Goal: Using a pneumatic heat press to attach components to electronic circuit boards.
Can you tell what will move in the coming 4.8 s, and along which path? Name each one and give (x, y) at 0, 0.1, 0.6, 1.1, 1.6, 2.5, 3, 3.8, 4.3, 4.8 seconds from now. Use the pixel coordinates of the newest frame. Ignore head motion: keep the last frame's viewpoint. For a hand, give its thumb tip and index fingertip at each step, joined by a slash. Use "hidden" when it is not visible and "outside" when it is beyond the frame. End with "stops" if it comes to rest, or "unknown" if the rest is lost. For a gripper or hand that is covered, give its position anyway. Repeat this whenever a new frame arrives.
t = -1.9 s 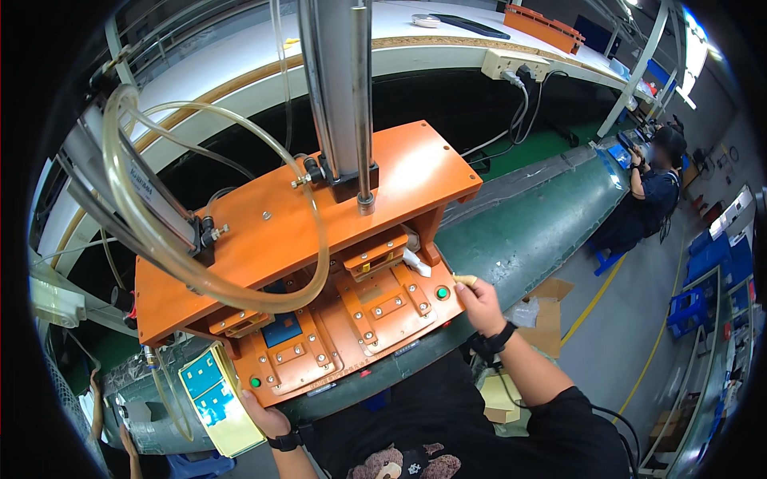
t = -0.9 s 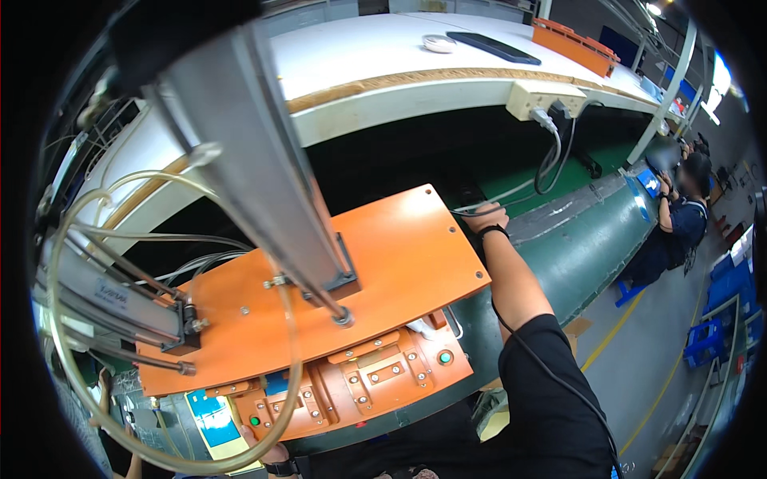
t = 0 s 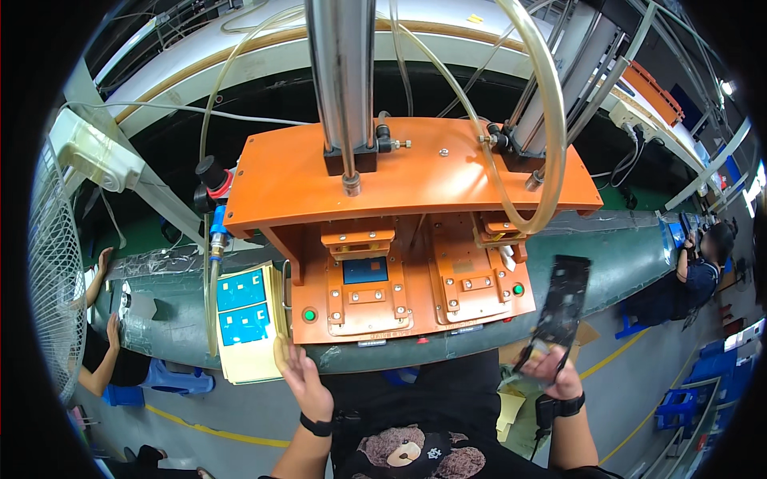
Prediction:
black plastic phone frame: (557, 319) (522, 336) (409, 331) (370, 314) (367, 290) stops
blue adhesive film with cutouts: (244, 325) (244, 325) (244, 325) (244, 325) (244, 325) (244, 325) (244, 325) (253, 325) (213, 309) (188, 386)
left hand: (302, 359)/(281, 339) (322, 377)/(287, 349) (406, 403)/(407, 352) (380, 355)/(375, 309) (357, 324)/(364, 277) (342, 353)/(320, 300) (340, 364)/(322, 319) (280, 332)/(268, 322) (197, 311)/(198, 312) (162, 400)/(168, 385)
right hand: (559, 377)/(535, 348) (535, 406)/(496, 374) (450, 385)/(394, 359) (425, 370)/(382, 349) (421, 385)/(397, 366) (419, 387)/(398, 367) (398, 392)/(378, 373) (312, 399)/(288, 374) (301, 393)/(278, 364) (339, 404)/(310, 380)

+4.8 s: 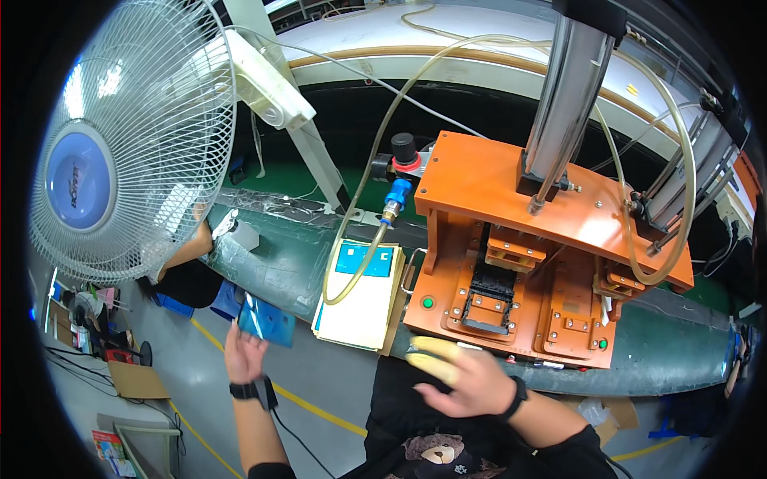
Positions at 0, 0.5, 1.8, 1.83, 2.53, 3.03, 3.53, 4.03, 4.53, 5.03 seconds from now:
black plastic phone frame: (489, 299) (491, 296) (626, 284) (625, 283) hidden hidden hidden hidden hidden hidden
black plastic phone frame: hidden hidden hidden hidden hidden hidden (651, 357) (537, 366) (499, 316) (492, 300)
blue adhesive film with cutouts: (266, 321) (423, 361) (472, 277) (471, 275) (473, 277) (474, 278) (492, 277) (492, 277) hidden hidden
left hand: (231, 322)/(245, 312) (388, 344)/(403, 324) (469, 240)/(471, 225) (470, 240)/(472, 225) (467, 242)/(467, 227) (462, 249)/(463, 234) (442, 326)/(451, 300) (484, 442)/(526, 394) (472, 348)/(491, 310) (463, 325)/(485, 290)
right hand: (425, 387)/(414, 356) (487, 329)/(491, 315) (637, 285)/(629, 281) (635, 278)/(627, 275) (627, 257)/(646, 248) (636, 252)/(650, 255) (645, 398)/(634, 378) (532, 429)/(502, 377) (505, 388)/(485, 354) (503, 392)/(491, 368)

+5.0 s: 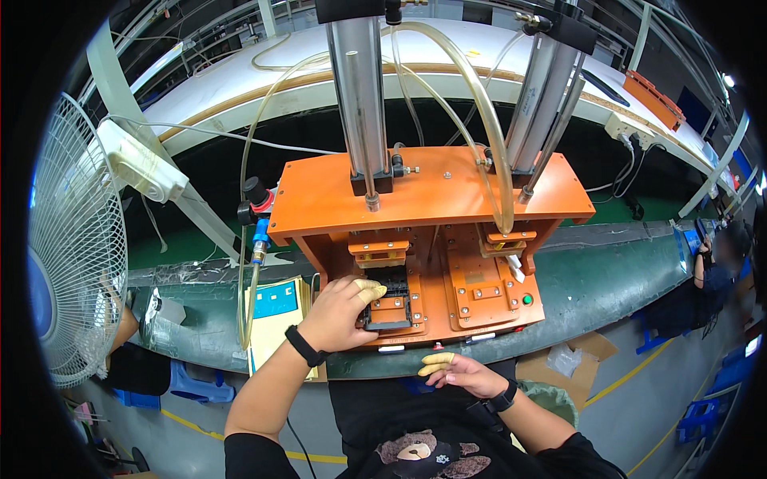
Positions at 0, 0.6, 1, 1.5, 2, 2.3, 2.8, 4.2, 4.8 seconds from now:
black plastic phone frame: (387, 299) (386, 300) (386, 300) (386, 300) (386, 300) (386, 300) (386, 300) (386, 300) (502, 315)
blue adhesive film with cutouts: (273, 299) (273, 299) (273, 299) (268, 301) (274, 323) (289, 360) (322, 368) hidden (366, 324)
yellow backing sheet: (276, 332) (276, 332) (276, 332) (267, 331) (269, 352) (303, 386) (321, 399) hidden hidden
left hand: (376, 331)/(383, 291) (354, 359)/(338, 325) (323, 378)/(299, 356) (287, 363)/(288, 359) (285, 394)/(281, 386) (358, 428)/(353, 415) (341, 398)/(327, 386) (406, 389)/(409, 377) (339, 309)/(344, 295)
right hand: (445, 378)/(426, 360) (433, 389)/(416, 371) (415, 394)/(397, 378) (384, 400)/(365, 386) (350, 390)/(331, 379) (335, 369)/(328, 371) (356, 395)/(337, 389) (438, 349)/(442, 319) (570, 303)/(560, 289)

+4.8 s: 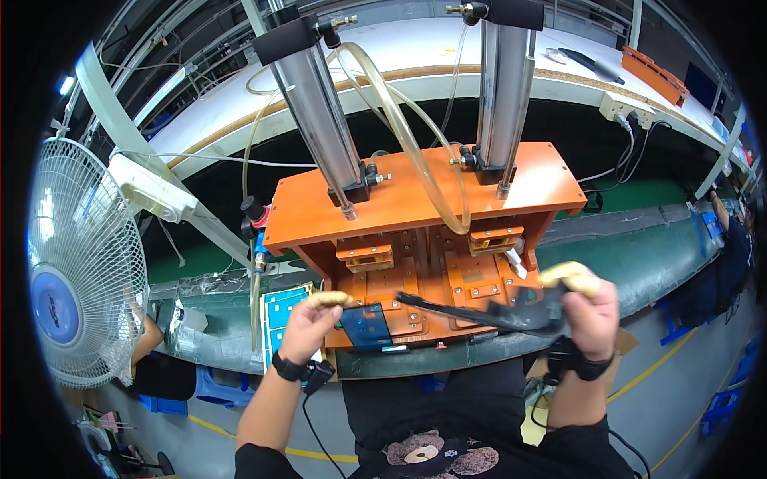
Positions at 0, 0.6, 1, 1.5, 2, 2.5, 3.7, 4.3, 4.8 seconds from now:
black plastic phone frame: (485, 314) (563, 235) (573, 203) (573, 203) hidden hidden hidden hidden hidden
black plastic phone frame: hidden hidden hidden hidden hidden hidden (544, 336) (413, 328) (385, 299)
blue adhesive film with cutouts: (366, 325) (380, 289) (377, 284) (376, 285) (378, 284) (382, 283) (382, 283) (382, 283) hidden
left hand: (340, 311)/(345, 298) (357, 256)/(353, 236) (367, 251)/(366, 233) (367, 254)/(366, 237) (363, 269)/(364, 250) (345, 325)/(341, 308) (361, 336)/(345, 316) (407, 382)/(410, 338) (374, 329)/(384, 289)
right hand: (563, 300)/(552, 285) (579, 253)/(566, 252) (541, 235)/(538, 239) (541, 237)/(539, 241) (541, 237)/(538, 241) (536, 217)/(539, 212) (550, 407)/(513, 367) (442, 371)/(409, 351) (447, 370)/(434, 361)

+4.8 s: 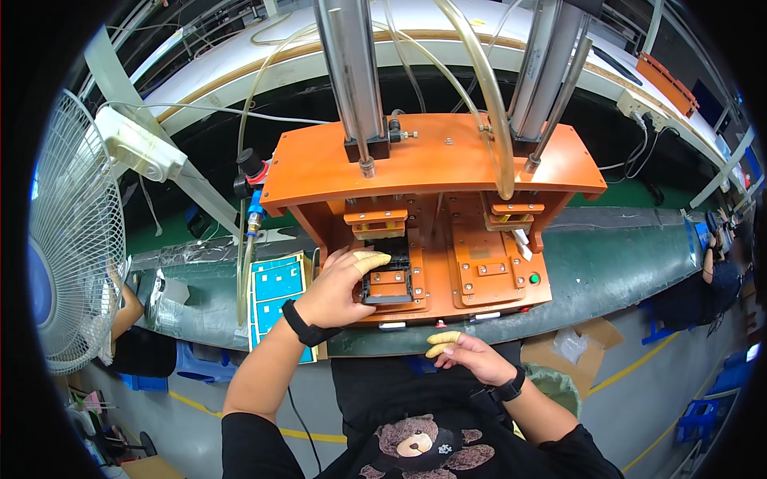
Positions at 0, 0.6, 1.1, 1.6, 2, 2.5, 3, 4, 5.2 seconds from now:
black plastic phone frame: (387, 272) (388, 273) (389, 277) (389, 277) (389, 277) (389, 277) (389, 277) (605, 247) (607, 184)
blue adhesive film with cutouts: (300, 351) (300, 351) (300, 351) (289, 354) (287, 351) (270, 350) (246, 372) (387, 274) (375, 256)
left hand: (372, 304)/(386, 261) (376, 311)/(385, 260) (348, 338)/(331, 299) (322, 370)/(311, 351) (326, 374)/(316, 358) (252, 345)/(251, 344) (218, 383)/(224, 366) (368, 240)/(369, 220) (358, 224)/(364, 204)
right hand: (445, 351)/(431, 341) (435, 358)/(424, 342) (431, 354)/(421, 341) (335, 366)/(331, 366) (330, 365)/(327, 367) (328, 350)/(329, 353) (369, 353)/(362, 337) (619, 292)/(612, 283) (547, 218)/(543, 218)

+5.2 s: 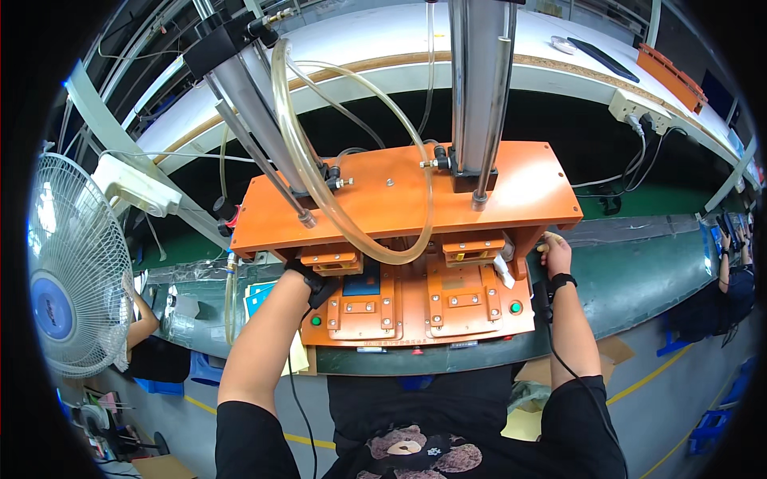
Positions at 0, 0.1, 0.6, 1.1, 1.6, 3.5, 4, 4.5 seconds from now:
black plastic phone frame: hidden hidden hidden hidden (571, 200) (370, 298) (369, 301) (374, 303)
left hand: (346, 249)/(351, 229) (345, 248)/(351, 228) (319, 311)/(315, 289) (310, 330)/(306, 304) (325, 332)/(315, 309) (347, 331)/(359, 290) (354, 342)/(355, 289) (331, 359)/(320, 326)
right hand: (547, 234)/(542, 234) (548, 234)/(544, 233) (546, 235)/(543, 235) (570, 221)/(585, 210) (566, 213)/(574, 213) (415, 389)/(395, 371) (425, 393)/(409, 373) (416, 390)/(402, 372)

